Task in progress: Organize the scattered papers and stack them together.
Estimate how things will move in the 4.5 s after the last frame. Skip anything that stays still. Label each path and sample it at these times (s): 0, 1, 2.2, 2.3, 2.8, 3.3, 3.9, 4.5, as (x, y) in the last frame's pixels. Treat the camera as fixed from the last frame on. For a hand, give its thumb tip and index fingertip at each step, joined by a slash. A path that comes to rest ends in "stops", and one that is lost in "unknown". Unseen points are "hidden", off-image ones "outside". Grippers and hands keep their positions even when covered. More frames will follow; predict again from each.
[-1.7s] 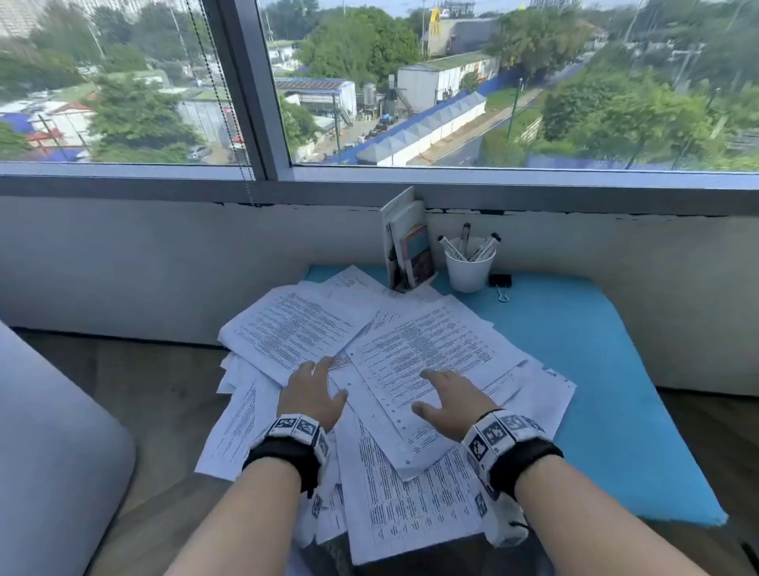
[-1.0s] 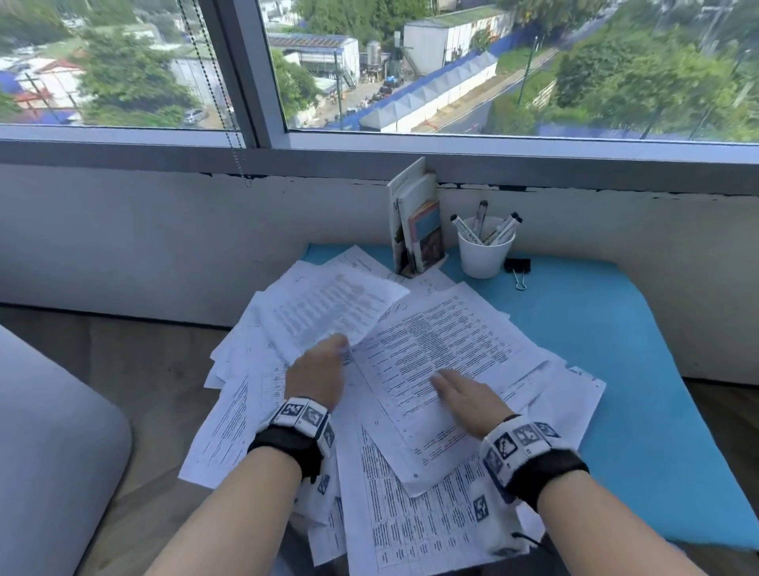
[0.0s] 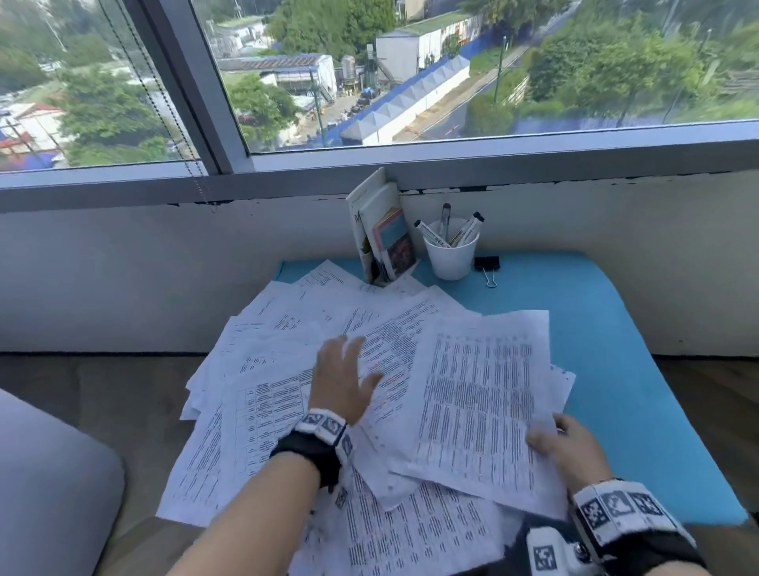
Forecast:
printed paper sheet: (480, 404) (512, 403) hidden hidden hidden hidden hidden hidden
printed sheet with perforated edge: (397, 344) (358, 311) (482, 448) (480, 448) (485, 448) (543, 422) hidden hidden
printed paper sheet: hidden (377, 481) (377, 481) (384, 452) (313, 420) (453, 472) (488, 462) hidden
printed paper sheet: (421, 528) (421, 528) (421, 528) (421, 528) (421, 528) (421, 528) (317, 392) (447, 498)
left hand: (383, 367)/(364, 339) (290, 340)/(300, 336) (366, 415)/(336, 385) (366, 417)/(336, 386) (290, 370)/(295, 364) (377, 435)/(339, 423) (243, 371)/(236, 380) (367, 406)/(369, 407)
right hand: (526, 440)/(532, 426) (583, 451)/(557, 413) (532, 466)/(528, 433) (531, 465)/(528, 432) (535, 465)/(518, 441) (517, 475)/(532, 444) (542, 471)/(523, 441) (500, 439)/(504, 439)

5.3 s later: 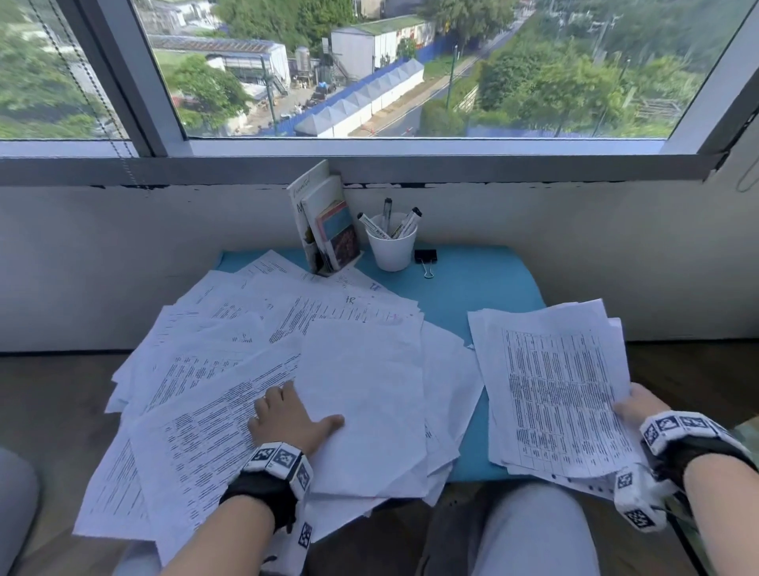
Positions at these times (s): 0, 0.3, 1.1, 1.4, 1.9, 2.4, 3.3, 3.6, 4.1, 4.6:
printed paper sheet: (560, 392) (518, 384) (524, 389) stops
blank white sheet: (365, 401) (363, 402) (396, 381) (391, 412) (391, 416) (381, 484) hidden hidden hidden hidden
printed paper sheet: (208, 439) (208, 439) (208, 439) (224, 447) (236, 460) (303, 400) (348, 441) (349, 442) hidden hidden
printed paper sheet: hidden hidden hidden hidden hidden (143, 443) (183, 447) (156, 326) (352, 440) (353, 443)
printed paper sheet: hidden hidden hidden hidden hidden hidden hidden (82, 491) (82, 491) (158, 432)
left hand: (341, 413)/(289, 383) (321, 413)/(290, 389) (252, 427)/(198, 420) (245, 458)/(167, 400) (229, 411)/(218, 392) (262, 386)/(267, 387) (128, 455)/(101, 460) (125, 368)/(123, 365) (268, 415)/(221, 403) (198, 449)/(130, 455)
right hand: (611, 405)/(607, 408) (562, 389)/(566, 384) (437, 412)/(444, 399) (438, 422)/(450, 404) (442, 421)/(456, 396) (414, 405)/(403, 414) (414, 432)/(426, 399) (423, 435)/(401, 422) (401, 443)/(399, 431) (399, 440)/(398, 425)

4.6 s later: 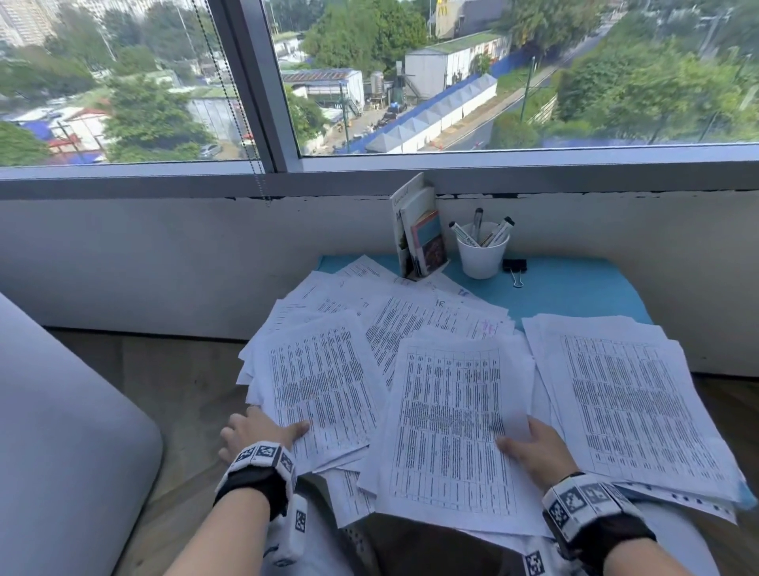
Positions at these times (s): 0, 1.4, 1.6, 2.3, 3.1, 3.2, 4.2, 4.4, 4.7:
printed paper sheet: (323, 386) (460, 418) (458, 420) hidden hidden hidden hidden hidden hidden
printed paper sheet: (401, 323) (401, 323) (394, 334) (457, 407) (620, 391) (609, 387) (606, 380) (612, 377) (618, 381)
printed paper sheet: hidden (334, 337) (334, 337) (334, 337) (334, 337) (334, 337) (353, 365) (364, 360) (523, 387)
left hand: (309, 423)/(256, 420) (362, 392)/(313, 356) (357, 388)/(334, 370) (377, 431)/(382, 408) (404, 416)/(395, 396) (401, 408)/(385, 384) (394, 407)/(385, 382) (378, 397)/(384, 377) (424, 426)/(457, 436)
right hand: (493, 440)/(492, 426) (493, 439)/(511, 400) (496, 439)/(514, 397) (513, 394)/(489, 412) (674, 388)/(688, 356) (671, 394)/(674, 356) (570, 465)/(558, 424) (563, 454)/(560, 419) (553, 347)/(529, 369)

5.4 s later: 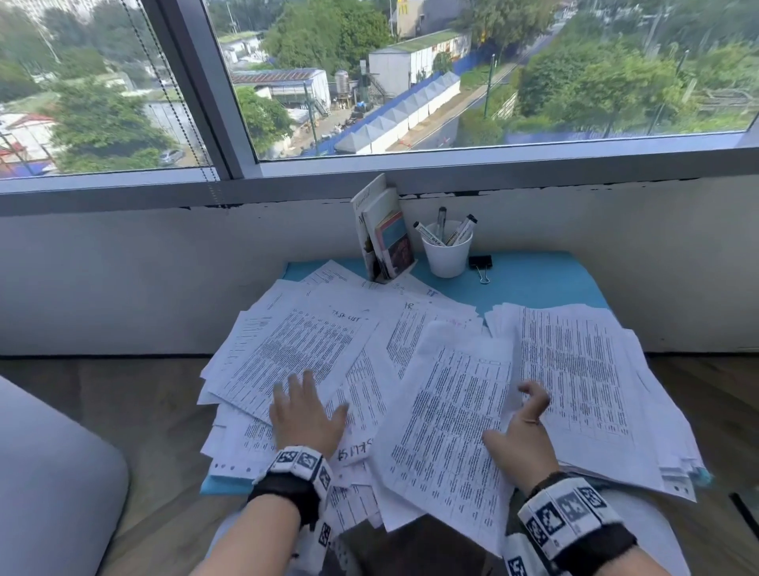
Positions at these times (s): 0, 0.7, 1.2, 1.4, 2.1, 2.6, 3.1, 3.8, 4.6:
printed sheet with handwritten heading: (296, 350) (417, 411) (419, 432) (430, 431) hidden hidden hidden hidden hidden
sheet marked TASKLIST in black: (362, 404) (362, 404) (362, 404) (318, 384) (445, 453) (574, 389) (579, 395) (589, 391) (589, 391)
sheet with red letter A: hidden hidden hidden hidden (326, 344) (326, 344) (326, 344) (329, 347) (438, 384)
left hand: (347, 399)/(309, 370) (477, 455)/(474, 447) (329, 424)/(262, 419) (289, 406)/(272, 406) (399, 414)/(387, 404) (365, 410)/(358, 390) (371, 405)/(357, 380) (350, 396)/(347, 393) (357, 395)/(325, 374)
right hand: (494, 432)/(513, 395) (467, 389)/(475, 383) (476, 439)/(468, 418) (488, 438)/(472, 420) (484, 436)/(488, 415) (622, 381)/(626, 341) (600, 392)/(589, 388) (420, 424)/(419, 409) (470, 426)/(494, 386)

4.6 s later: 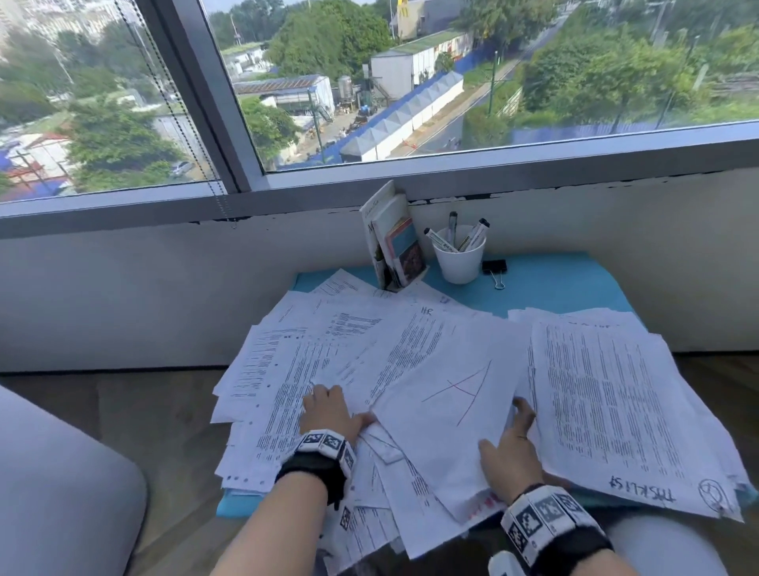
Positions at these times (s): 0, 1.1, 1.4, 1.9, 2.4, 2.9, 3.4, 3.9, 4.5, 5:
printed sheet marked PAGE: (397, 350) (454, 401) (471, 411) (486, 430) (482, 439) (557, 417) hidden hidden hidden hidden
printed sheet marked Tasks: hidden (382, 360) (382, 360) (392, 352) (413, 389) (470, 400) (574, 387) (597, 405) (615, 408) (615, 408)
printed sheet with punched holes: hidden (295, 410) (295, 410) (295, 410) (295, 410) (295, 410) (295, 410) (295, 410) (396, 395) (472, 391)
left hand: (372, 410)/(339, 388) (389, 433)/(394, 420) (370, 385)/(328, 361) (348, 364)/(339, 364) (388, 429)/(382, 414) (418, 419)/(416, 410) (385, 415)/(371, 398) (377, 446)/(344, 412) (418, 451)/(434, 425) (328, 398)/(337, 358)
right hand: (492, 442)/(516, 399) (467, 394)/(472, 394) (501, 428)/(502, 406) (519, 449)/(530, 399) (478, 415)/(477, 417) (542, 369)/(530, 380) (639, 395)/(655, 354) (645, 412)/(626, 396) (424, 392)/(449, 371) (520, 430)/(503, 408)

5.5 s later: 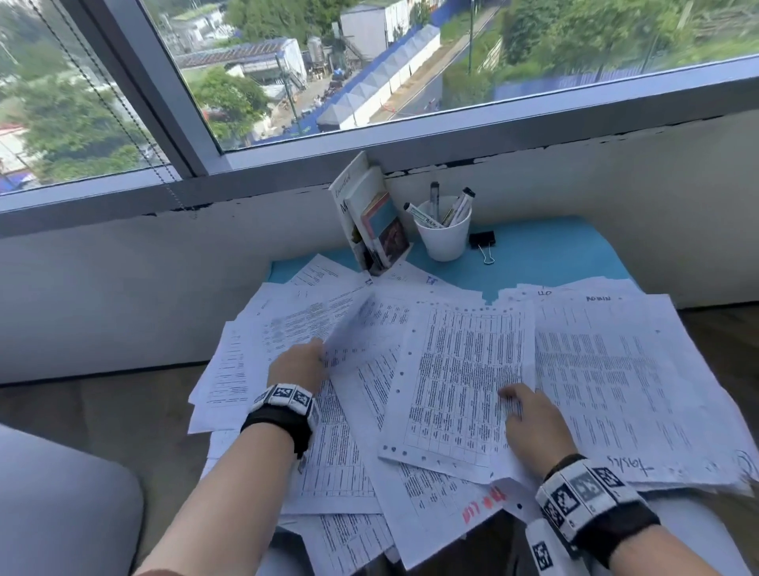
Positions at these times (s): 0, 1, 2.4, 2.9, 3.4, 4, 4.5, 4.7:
printed paper sheet: (326, 323) (477, 425) hidden hidden hidden hidden hidden hidden
printed sheet with red handwriting: (421, 481) (371, 410) (474, 468) (476, 469) (515, 480) hidden hidden hidden
printed paper sheet: (332, 457) (332, 457) (332, 457) (334, 449) (407, 423) (555, 369) (598, 378) (587, 385)
printed paper sheet: hidden (173, 530) (173, 530) (173, 530) (173, 530) (173, 530) (173, 530) (235, 468)
left hand: (315, 354)/(317, 352) (390, 419)/(341, 418) (329, 434)/(266, 435) (320, 437)/(282, 432) (366, 407)/(354, 403) (380, 423)/(360, 399) (368, 434)/(346, 403) (345, 403)/(323, 376)
right hand: (517, 413)/(498, 392) (534, 427)/(545, 380) (512, 436)/(537, 388) (520, 428)/(529, 396) (515, 407)/(503, 428) (601, 388)/(628, 344) (650, 402)/(687, 351) (651, 392)/(654, 344)

